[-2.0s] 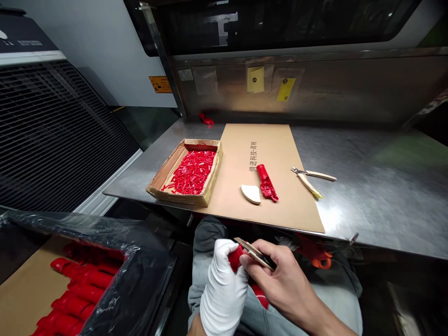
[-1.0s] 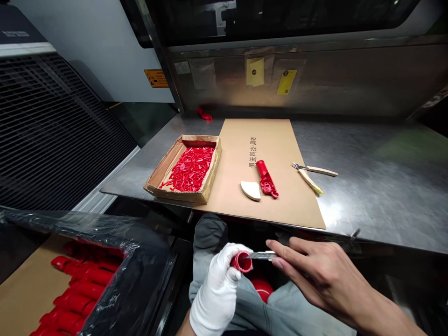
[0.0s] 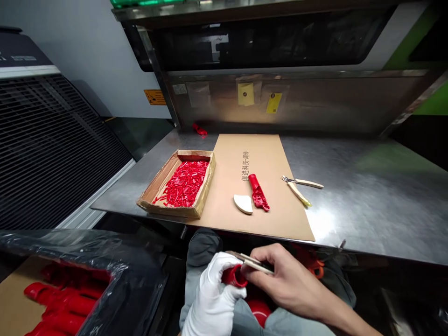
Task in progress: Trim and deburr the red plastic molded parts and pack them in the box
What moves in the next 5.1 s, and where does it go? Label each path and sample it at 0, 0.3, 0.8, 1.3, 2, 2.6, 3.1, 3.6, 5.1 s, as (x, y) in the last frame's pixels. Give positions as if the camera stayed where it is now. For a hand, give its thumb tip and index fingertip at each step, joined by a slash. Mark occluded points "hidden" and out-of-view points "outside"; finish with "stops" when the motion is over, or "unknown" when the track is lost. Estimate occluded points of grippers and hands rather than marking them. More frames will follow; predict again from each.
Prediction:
red plastic molded part: (234, 276) (226, 203) (227, 199) (228, 195) stops
red plastic molded part: (258, 192) (258, 194) (280, 195) (264, 279) (243, 276) (242, 273) (238, 270) (246, 271) (244, 274)
metal utility knife: (252, 264) (265, 177) (288, 178) (285, 249) (276, 269) (273, 268) (271, 272) (268, 260) (270, 266)
left hand: (244, 285)/(240, 269) (231, 216)/(221, 198) (237, 182)/(231, 174) (260, 257)/(257, 250) (248, 288)/(249, 266) (246, 279)/(249, 265) (247, 273)/(240, 261) (252, 274)/(247, 264) (250, 279)/(250, 267)
right hand: (249, 265)/(251, 278) (263, 182)/(269, 187) (270, 188)/(273, 189) (272, 264)/(267, 254) (290, 275)/(276, 254) (287, 276)/(274, 254) (285, 281)/(270, 260) (254, 270)/(258, 286) (283, 271)/(271, 254)

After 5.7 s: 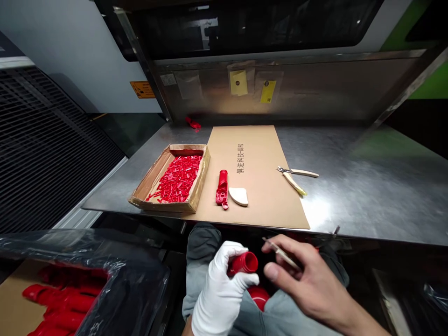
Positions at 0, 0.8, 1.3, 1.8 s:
red plastic molded part: (222, 189) (222, 189) (222, 176) hidden
red plastic molded part: (244, 264) (260, 230) (259, 190) (259, 188)
metal utility knife: (282, 255) (288, 195) (270, 162) (275, 168)
left hand: (253, 272)/(245, 256) (255, 241)/(253, 229) (240, 189)/(233, 183) unknown
right hand: (265, 266)/(264, 256) (272, 200)/(266, 200) (259, 171)/(260, 170) (269, 176)/(272, 170)

